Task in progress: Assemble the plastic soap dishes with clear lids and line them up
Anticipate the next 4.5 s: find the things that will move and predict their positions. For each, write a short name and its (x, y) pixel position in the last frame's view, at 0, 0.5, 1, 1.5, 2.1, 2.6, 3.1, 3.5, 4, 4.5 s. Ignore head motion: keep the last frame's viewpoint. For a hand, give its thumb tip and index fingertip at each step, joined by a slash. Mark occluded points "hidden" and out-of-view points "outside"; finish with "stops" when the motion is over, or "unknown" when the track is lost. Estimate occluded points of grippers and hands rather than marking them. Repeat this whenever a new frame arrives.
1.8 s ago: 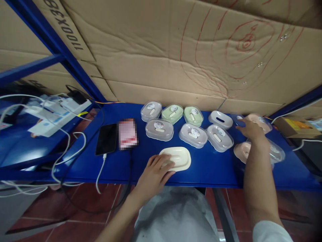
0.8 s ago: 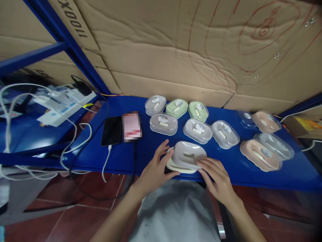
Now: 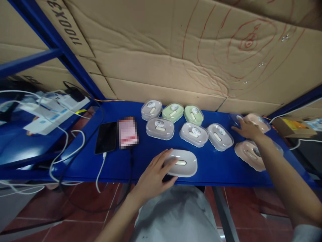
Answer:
lavender slotted soap tray: (181, 163) (181, 163) (178, 164) (177, 164) (219, 124) (215, 117) stops
clear lid with sticker: (238, 120) (240, 121) (179, 161) (178, 161) (221, 121) (215, 115) (215, 116) (215, 116) (214, 115) (215, 117)
lavender slotted soap tray: (160, 129) (160, 129) (160, 129) (160, 129) (160, 129) (160, 129) (160, 129) (162, 128) (166, 133) (166, 133)
clear lid with sticker: (160, 127) (160, 127) (160, 127) (160, 127) (160, 127) (160, 127) (160, 127) (162, 126) (166, 131) (166, 131)
gray slotted soap tray: (266, 147) (266, 147) (266, 147) (266, 147) (266, 147) (266, 147) (266, 147) (250, 136) (242, 132) (242, 132)
left hand: (174, 175)/(179, 161) (172, 176)/(174, 153) (174, 176)/(170, 148) (174, 178)/(173, 152) (173, 174)/(172, 152) (171, 170)/(175, 162) (165, 167)/(171, 160) (154, 134)/(161, 122) (161, 116)/(159, 108) (151, 110)/(148, 104)
right hand: (230, 123)/(236, 122) (229, 128)/(234, 115) (186, 179)/(178, 166) (186, 179)/(176, 170) (219, 137)/(223, 120) (216, 121)/(213, 114) (270, 140)/(267, 130) (257, 140)/(255, 132) (210, 118)/(211, 111) (215, 113)/(212, 109)

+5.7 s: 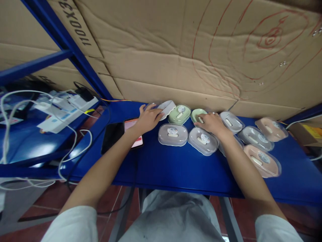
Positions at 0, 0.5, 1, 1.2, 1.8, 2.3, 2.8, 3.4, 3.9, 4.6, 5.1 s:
lavender slotted soap tray: (166, 110) (167, 109) (168, 109) (169, 109) (169, 108) (166, 109) (165, 109) (159, 107) (155, 104) (154, 107) (154, 107)
green slotted soap tray: (179, 114) (179, 114) (179, 114) (177, 118) (177, 118) (179, 121) (176, 121) (178, 118) (179, 114) stops
left hand: (162, 114)/(163, 113) (160, 113)/(164, 111) (162, 113)/(165, 111) (162, 113)/(165, 111) (167, 117)/(167, 113) (164, 112)/(165, 109) (164, 115)/(164, 109) (163, 115)/(163, 107) (162, 114)/(164, 108) (174, 134)/(174, 134) (171, 147)/(174, 143)
right hand: (194, 123)/(198, 119) (200, 120)/(199, 115) (191, 120)/(182, 108) (184, 122)/(176, 112) (181, 124)/(174, 112) (181, 114)/(178, 110) (180, 125)/(173, 121) (182, 120)/(176, 119) (188, 127)/(186, 123) (201, 141)/(197, 138) (202, 144)/(196, 137)

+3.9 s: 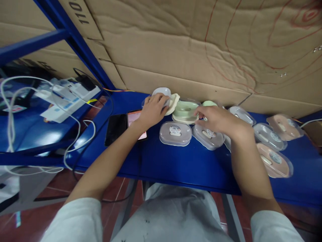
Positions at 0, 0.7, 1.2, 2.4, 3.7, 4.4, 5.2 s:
cream soap dish base: (172, 104) (164, 103) stops
lavender slotted soap tray: (176, 134) (181, 133) (181, 132) (180, 126) (176, 121) stops
clear lid with sticker: (176, 132) (180, 131) (179, 127) (169, 119) stops
lavender slotted soap tray: (208, 136) (206, 133) (208, 132) (201, 125) stops
clear lid with sticker: (208, 134) (207, 130) (208, 129) (215, 117) hidden hidden hidden
lavender slotted soap tray: (242, 139) (242, 139) (242, 139) (234, 138) (227, 136) stops
left hand: (167, 107)/(170, 100) (180, 129)/(180, 128) (176, 142)/(179, 138) (189, 148)/(189, 145) (187, 145)/(185, 143) stops
right hand: (195, 121)/(193, 117) (209, 137)/(205, 134) (210, 141)/(203, 133) (229, 141)/(236, 128) (232, 132)/(227, 126) (219, 110)/(215, 108) (267, 131)/(267, 124)

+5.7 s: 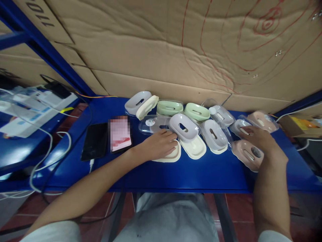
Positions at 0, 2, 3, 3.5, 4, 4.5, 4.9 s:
gray slotted soap tray: (242, 128) (241, 123) (232, 116) stops
peach slotted soap tray: (248, 155) (248, 155) (243, 157) (240, 152) (204, 115) (198, 108) (198, 108)
cream soap dish base: hidden hidden hidden (229, 166) (229, 166) (235, 162) (239, 152)
left hand: (175, 147)/(173, 146) (174, 148)/(173, 146) (175, 147)/(173, 146) (174, 147)/(173, 146) (173, 144)/(172, 146) (167, 145)/(166, 148) (159, 166)/(167, 160)
right hand: (238, 133)/(241, 130) (236, 112)/(238, 122) (248, 156)/(249, 151) (245, 160)/(247, 154) (214, 129)/(212, 121) (234, 171)/(234, 160) (238, 165)/(233, 156)

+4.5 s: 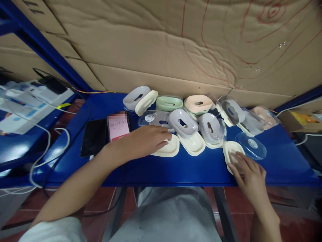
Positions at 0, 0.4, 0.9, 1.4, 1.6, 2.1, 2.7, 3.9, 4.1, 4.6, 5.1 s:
cream soap dish base: (167, 146) (164, 146) (172, 163) (173, 165) (175, 170) (171, 168) (171, 174) (173, 182) stops
lavender slotted soap tray: (183, 122) (183, 122) (183, 122) (183, 122) (183, 122) (184, 123) (187, 159) (172, 168) stops
clear lid with sticker: hidden hidden hidden hidden hidden hidden (188, 122) (188, 122) (188, 123) (191, 156) (178, 164)
cream soap dish base: (192, 143) (192, 143) (190, 142) (185, 148) (184, 146) stops
cream soap dish base: (234, 157) (239, 147) stops
left hand: (167, 141)/(166, 143) (159, 162)/(167, 155) (169, 176)/(172, 170) (170, 179)/(170, 171) (171, 185)/(168, 180) (167, 180)/(164, 180) (168, 187)/(167, 171) (163, 181)/(169, 172) (164, 182)/(168, 174) (165, 181)/(167, 174) (167, 185)/(163, 169)
right hand: (233, 165)/(233, 155) (237, 160)/(232, 151) (193, 156)/(190, 150) (198, 164)/(193, 158) (197, 162)/(192, 155) (184, 140)/(184, 126) (196, 180)/(195, 168) (200, 156)/(190, 149) (198, 133)/(193, 131) (212, 152)/(210, 140) (194, 175)/(191, 160)

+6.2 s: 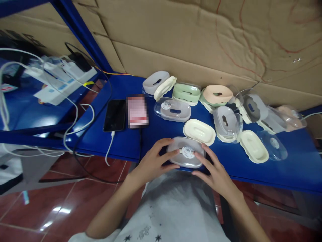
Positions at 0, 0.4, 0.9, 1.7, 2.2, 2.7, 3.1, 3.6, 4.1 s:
lavender slotted soap tray: (176, 110) (176, 110) (176, 110) (176, 110) (176, 110) (175, 110) (194, 136) (191, 147) (192, 155)
clear lid with sticker: (167, 108) (167, 108) (167, 108) (167, 108) (167, 108) (167, 108) (167, 108) (167, 108) (177, 115)
lavender slotted soap tray: (186, 154) (224, 159) (253, 161) (308, 163) stops
clear lid with sticker: (186, 152) (228, 158) (258, 159) (310, 161) stops
cream soap dish base: (199, 132) (199, 132) (195, 141) (190, 146) (190, 147) (190, 150) (189, 151) (189, 158) hidden
left hand: (178, 166)/(180, 152) (187, 168)/(191, 149) (189, 154)/(192, 149) (181, 157)/(182, 155) (181, 158)/(181, 155) (180, 159)/(181, 157) (179, 156)/(181, 146) (180, 157)/(184, 153) (182, 165)/(185, 160)
right hand: (195, 170)/(194, 153) (227, 182)/(235, 164) unknown

